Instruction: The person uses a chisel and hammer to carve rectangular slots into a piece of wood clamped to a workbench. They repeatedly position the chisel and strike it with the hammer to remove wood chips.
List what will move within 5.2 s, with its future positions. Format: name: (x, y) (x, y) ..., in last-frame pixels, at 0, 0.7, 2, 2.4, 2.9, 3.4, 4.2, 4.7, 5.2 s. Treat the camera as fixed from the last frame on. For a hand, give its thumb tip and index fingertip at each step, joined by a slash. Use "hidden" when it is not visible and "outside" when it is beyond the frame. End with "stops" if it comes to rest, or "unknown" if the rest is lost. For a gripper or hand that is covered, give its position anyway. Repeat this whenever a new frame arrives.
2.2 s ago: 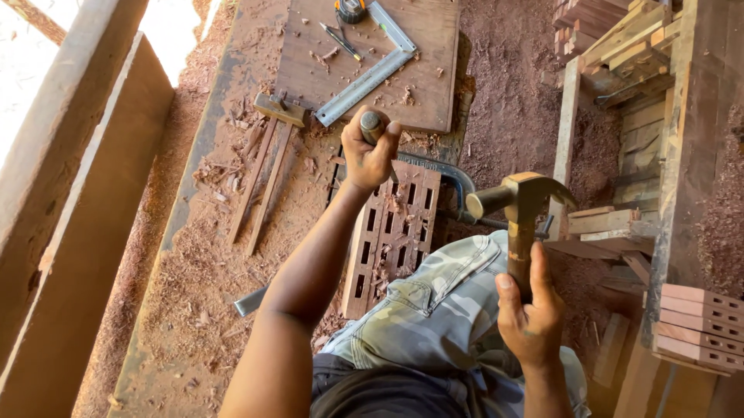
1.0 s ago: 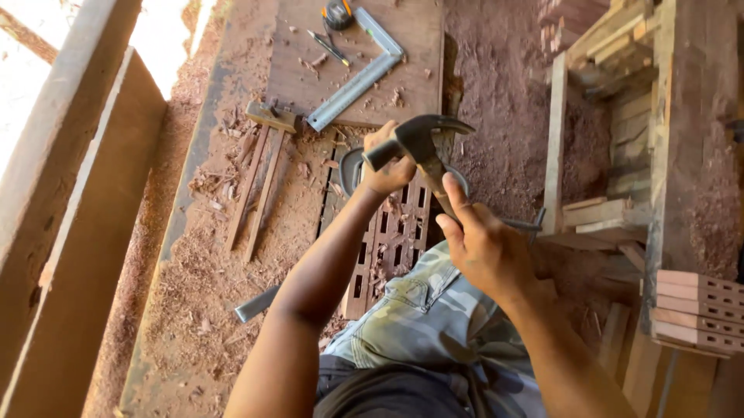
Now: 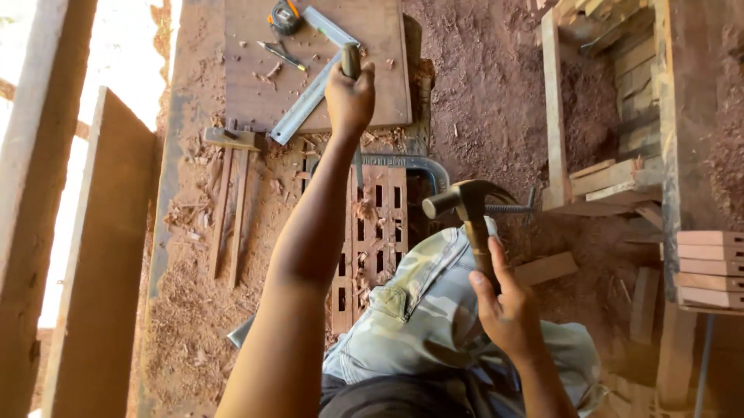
claw hammer: (478, 236) (483, 230) (454, 237) (456, 241) (467, 242) (460, 239) (458, 243) (470, 239) (419, 191)
chisel with wooden handle: (351, 87) (324, 72) (358, 100) (354, 110) (350, 105) (280, 130) (346, 147) (372, 164) (377, 156)
left hand: (368, 66)/(363, 75) (332, 80)/(341, 74) (377, 84)/(371, 96) (365, 102)/(362, 113) (357, 100)/(361, 113) (306, 131)/(297, 113) (373, 146)/(359, 157) (400, 163)/(383, 176) (408, 159)/(397, 163)
right hand: (478, 278)/(494, 241) (476, 271)/(495, 235) (454, 278)/(466, 244) (456, 276)/(471, 242) (460, 273)/(478, 239) (459, 277)/(475, 243) (457, 280)/(473, 245) (470, 277)/(485, 239) (443, 231)/(440, 192)

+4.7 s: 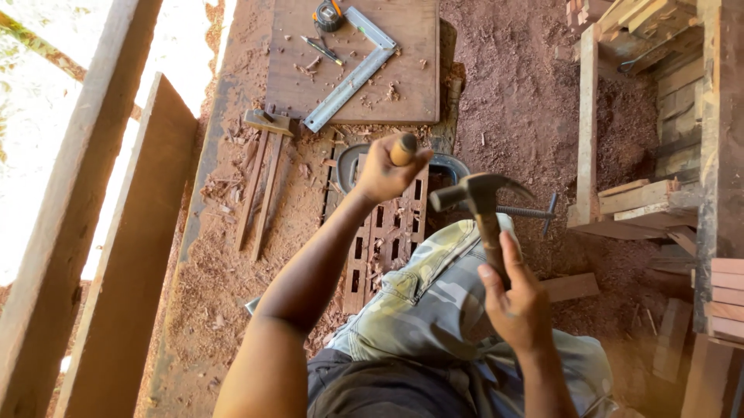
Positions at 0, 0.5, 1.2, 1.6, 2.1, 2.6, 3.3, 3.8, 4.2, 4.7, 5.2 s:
claw hammer: (489, 231) (443, 176) (518, 203) (510, 207) (511, 207) (512, 207) (449, 223) (495, 220) (484, 223) stops
chisel with wooden handle: (401, 152) (406, 146) (412, 138) (382, 244) (300, 152) (357, 146) (389, 226) (404, 93) (389, 86) (330, 137) (353, 141)
left hand: (428, 154)/(410, 165) (435, 150)/(425, 153) (432, 135)/(422, 137) (402, 262)/(401, 251) (331, 138)/(326, 143) (390, 132)/(383, 146) (415, 206)/(405, 207) (423, 93)/(418, 99) (392, 91)/(401, 98) (354, 139)/(346, 134) (387, 139)/(369, 145)
right hand: (486, 268)/(505, 233) (463, 216)/(463, 177) (511, 235)/(527, 202) (506, 241)/(522, 205) (505, 240)/(522, 206) (504, 241)/(524, 207) (455, 264)/(466, 225) (487, 260)/(504, 221) (479, 263)/(496, 226) (475, 267)/(491, 229) (474, 268)/(493, 230)

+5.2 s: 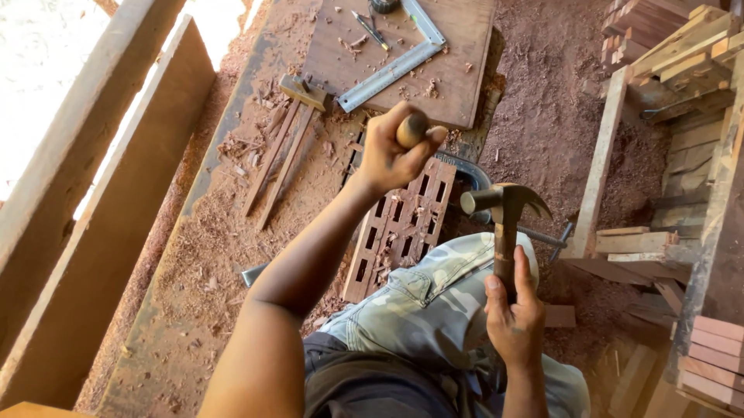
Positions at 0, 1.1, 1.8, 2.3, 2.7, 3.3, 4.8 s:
claw hammer: (505, 242) (502, 245) (505, 247) (510, 251) (509, 249) (521, 253) (527, 257)
chisel with wooden handle: (408, 134) (420, 142) (439, 143) (402, 101) (397, 101) (457, 127) (444, 122)
left hand: (444, 139)/(423, 141) (440, 155)/(425, 155) (460, 158)/(449, 155) (417, 109)/(411, 120) (411, 111)/(407, 122) (478, 141)/(469, 137) (470, 137)/(448, 130)
right hand: (490, 284)/(516, 250) (488, 284)/(513, 252) (492, 284)/(517, 254) (494, 288)/(521, 256) (496, 288)/(520, 257) (507, 290)/(531, 255) (511, 295)/(538, 259)

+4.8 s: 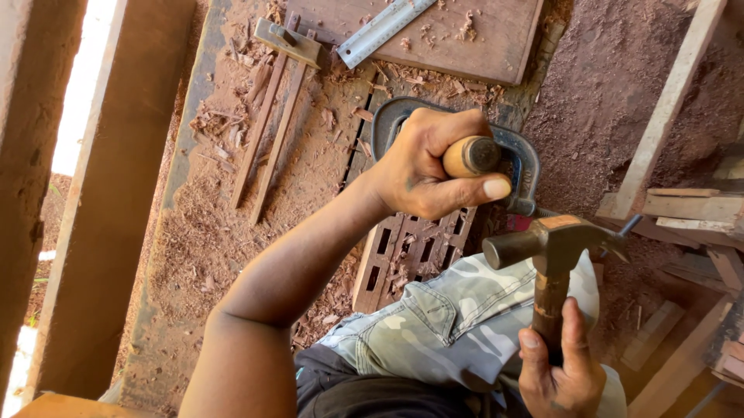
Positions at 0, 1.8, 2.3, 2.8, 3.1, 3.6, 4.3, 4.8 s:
claw hammer: (551, 293) (662, 236) (490, 199) outside (481, 245) (559, 291) (544, 294) (545, 296)
chisel with wooden handle: (465, 159) (438, 169) (427, 153) (438, 163) (411, 183) (463, 27) (389, 291) (411, 163)
left hand: (504, 191)/(470, 170) (472, 176)/(455, 175) (465, 181)/(455, 180) (472, 177)/(452, 181) (456, 174)/(449, 169) (481, 42)/(472, 53) (409, 279)/(420, 283) (461, 155)/(432, 150)
right hand: (526, 336)/(566, 301) (638, 302)/(696, 268) (522, 271)/(544, 220) outside (481, 292)/(512, 237) (531, 338)/(570, 300) (521, 339)/(561, 302) (518, 338)/(561, 304)

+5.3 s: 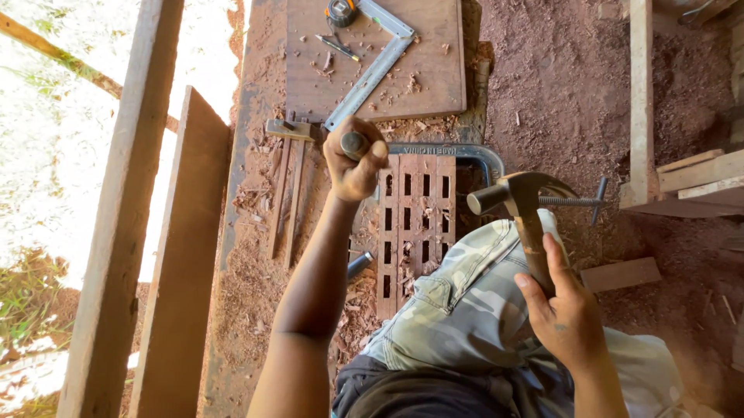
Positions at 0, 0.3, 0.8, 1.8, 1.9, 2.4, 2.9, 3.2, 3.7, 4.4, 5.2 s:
claw hammer: (530, 235) (530, 235) (533, 237) (538, 236) (539, 237) (549, 237) (558, 240) (564, 242) (565, 243) (571, 244) (558, 247)
chisel with wooden handle: (357, 147) (364, 149) (367, 136) (378, 99) (385, 103) (449, 80) (391, 90) (376, 94) (380, 66) (426, 66) (369, 96)
left hand: (386, 146)/(380, 150) (389, 153)/(381, 158) (393, 135)/(382, 139) (394, 59)/(392, 84) (407, 64)/(401, 85) (477, 82)/(474, 71) (411, 54)/(411, 66) (376, 49)/(381, 73) (405, 61)/(394, 71) (455, 68)/(449, 57) (396, 96)/(385, 108)
right hand: (522, 281)/(548, 238) (522, 282)/(550, 239) (525, 284)/(554, 240) (531, 283)/(554, 238) (532, 284)/(555, 238) (540, 285)/(567, 242) (551, 288)/(578, 247) (554, 292)/(579, 248) (555, 295)/(576, 244) (560, 295)/(586, 249) (549, 293)/(575, 253)

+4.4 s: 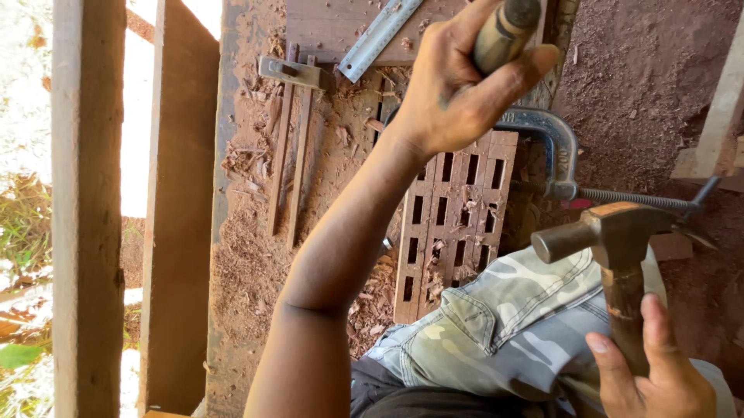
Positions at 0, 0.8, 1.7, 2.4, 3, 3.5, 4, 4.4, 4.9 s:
claw hammer: (624, 290) (608, 295) outside outside (584, 276) (515, 291) (539, 296) (551, 308) (551, 314)
chisel with wooden handle: (494, 49) (395, 98) (386, 179) (394, 172) (389, 162) (350, 179) (370, 291) (379, 138) (373, 156)
left hand: (544, 62)/(538, 39) (443, 109)/(417, 115) (418, 190)/(404, 193) (422, 176)/(405, 178) (417, 174)/(397, 183) (389, 170)/(380, 194) (389, 322)/(375, 313) (418, 122)/(398, 129) (395, 170)/(401, 168)
right hand: (596, 346)/(644, 304) (586, 346)/(631, 310) outside outside (503, 330)/(560, 303) (504, 344)/(533, 301) (517, 337)/(561, 310) (525, 348)/(565, 322) (521, 351)/(563, 327)

